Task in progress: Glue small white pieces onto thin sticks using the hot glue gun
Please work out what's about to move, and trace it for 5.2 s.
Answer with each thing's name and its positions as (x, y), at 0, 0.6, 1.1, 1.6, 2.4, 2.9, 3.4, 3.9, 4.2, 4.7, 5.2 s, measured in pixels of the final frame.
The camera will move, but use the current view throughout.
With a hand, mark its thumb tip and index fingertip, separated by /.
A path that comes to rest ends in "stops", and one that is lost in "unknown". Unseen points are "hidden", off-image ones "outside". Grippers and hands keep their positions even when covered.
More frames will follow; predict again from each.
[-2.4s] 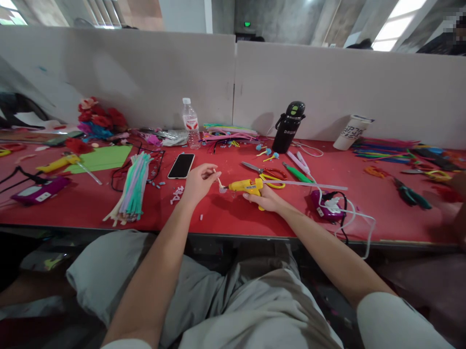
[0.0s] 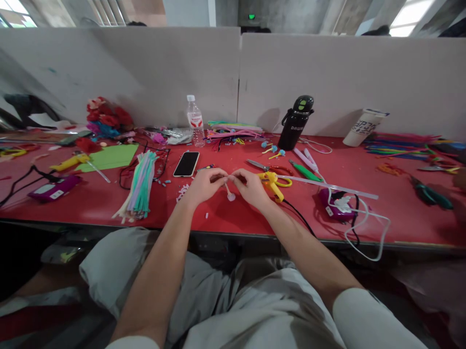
thin stick with pale pink round head: (228, 189) (224, 188) (222, 186) (221, 183) (222, 181) (224, 182) (223, 181) (223, 177) stops
small pinkish-white piece: (230, 176) (232, 183) (228, 190) (228, 190) (228, 187) (230, 186) (229, 186) (230, 183) stops
left hand: (228, 179)/(229, 181) (226, 176)/(224, 178) (222, 172)/(221, 176) (221, 170)/(220, 173) (220, 168)/(221, 169) (221, 168)/(223, 170) (221, 168)/(222, 170) (224, 173)/(222, 165) stops
right hand: (231, 177)/(231, 180) (235, 183)/(233, 185) (229, 192)/(230, 195) (232, 192)/(232, 195) (229, 188)/(229, 188) (232, 187)/(231, 186) (230, 188)/(230, 186) (233, 184)/(232, 183) stops

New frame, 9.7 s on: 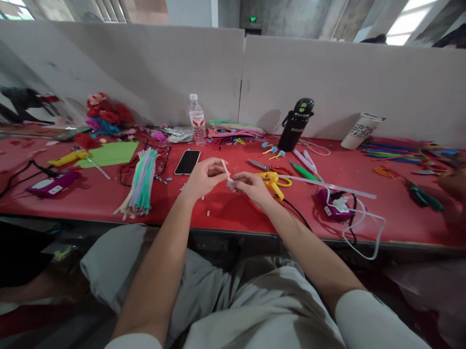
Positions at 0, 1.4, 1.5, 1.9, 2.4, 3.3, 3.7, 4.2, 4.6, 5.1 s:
yellow hot glue gun: (272, 180) (268, 180) (262, 179) (255, 181) (253, 181) (254, 182) (254, 183) (262, 179) (267, 177) (269, 178)
thin stick with pale pink round head: (227, 174) (224, 174) (222, 174) (223, 175) (224, 175) (223, 174) (222, 173) (202, 159) (201, 161) (192, 157)
left hand: (230, 176)/(226, 166) (226, 171)/(224, 168) (225, 171)/(223, 168) (224, 172)/(223, 169) (225, 172)/(225, 169) (225, 171)/(224, 168) (224, 170)/(222, 167) (202, 156)/(199, 152) (203, 158)/(199, 154) (194, 155)/(191, 150)
right hand: (233, 183)/(233, 181) (264, 191)/(274, 186) (257, 188)/(264, 186) (248, 189)/(249, 195) (247, 190)/(249, 196) (247, 191)/(254, 199) (248, 191)/(254, 200) (255, 186)/(258, 186) (274, 194)/(279, 186) (215, 192)/(212, 192)

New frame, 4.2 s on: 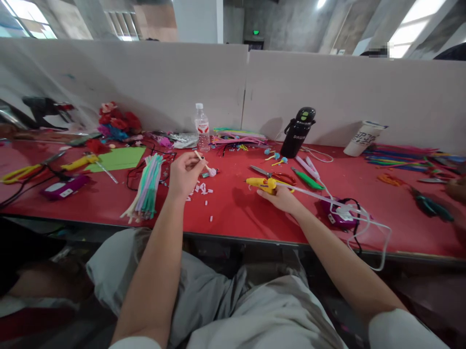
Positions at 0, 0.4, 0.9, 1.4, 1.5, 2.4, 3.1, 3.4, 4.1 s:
thin stick with pale pink round head: (206, 165) (206, 167) (197, 163) (199, 165) (199, 164) (197, 165) (211, 175) (223, 184) (226, 187)
small pinkish-white piece: hidden hidden hidden (200, 189) (200, 189) (211, 188) (225, 181) (228, 176) (230, 177)
left hand: (206, 162)/(204, 158) (207, 164)/(204, 160) (199, 161)/(196, 157) (200, 162)/(198, 158) (201, 162)/(199, 158) (198, 162)/(196, 158) (214, 172)/(212, 170) (227, 180)/(226, 178) (229, 180)/(228, 185)
right hand: (258, 192)/(261, 191) (277, 200)/(281, 192) (218, 197)/(215, 197) (201, 190)/(203, 192) (201, 189)/(203, 191) (213, 188)/(211, 188) (230, 183)/(225, 184) (231, 176)/(232, 175) (231, 177)/(232, 181)

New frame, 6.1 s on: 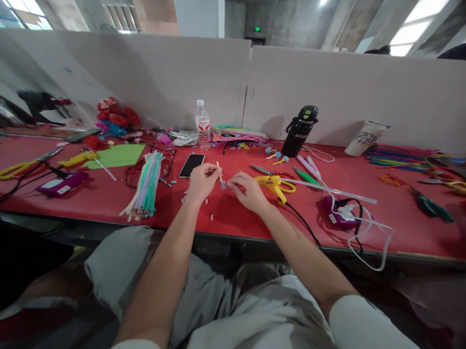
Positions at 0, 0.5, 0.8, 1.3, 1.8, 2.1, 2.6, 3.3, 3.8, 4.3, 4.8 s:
right hand: (231, 185)/(226, 187) (231, 181)/(231, 183) (231, 182)/(233, 184) (232, 184)/(234, 183) (232, 184)/(235, 184) (231, 185)/(234, 185) (231, 185)/(234, 185) (237, 181)/(232, 178) (225, 193)/(226, 178) (225, 193)/(227, 183) (241, 203)/(249, 211)

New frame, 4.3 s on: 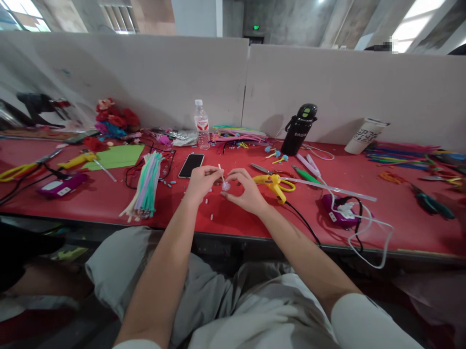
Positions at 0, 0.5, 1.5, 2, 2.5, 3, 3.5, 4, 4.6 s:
yellow hot glue gun: (273, 182) (273, 182) (253, 182) (253, 184) (252, 184) (254, 186) (266, 179) stops
thin stick with pale pink round head: (223, 178) (219, 176) (223, 180) (224, 180) (224, 180) (216, 176) (206, 171) (205, 174) (199, 170)
left hand: (225, 170)/(224, 173) (221, 168)/(219, 169) (224, 174)/(223, 171) (225, 174)/(224, 172) (225, 173)/(224, 171) (217, 167)/(214, 166) (207, 164)/(204, 162) (206, 166)/(204, 164) (198, 163)/(196, 161)
right hand: (225, 193)/(226, 183) (241, 202)/(249, 211) (249, 194)/(257, 199) (249, 195)/(259, 200) (249, 195)/(257, 200) (251, 195)/(252, 192) (267, 193)/(275, 190) (220, 208)/(217, 207) (211, 197)/(211, 199)

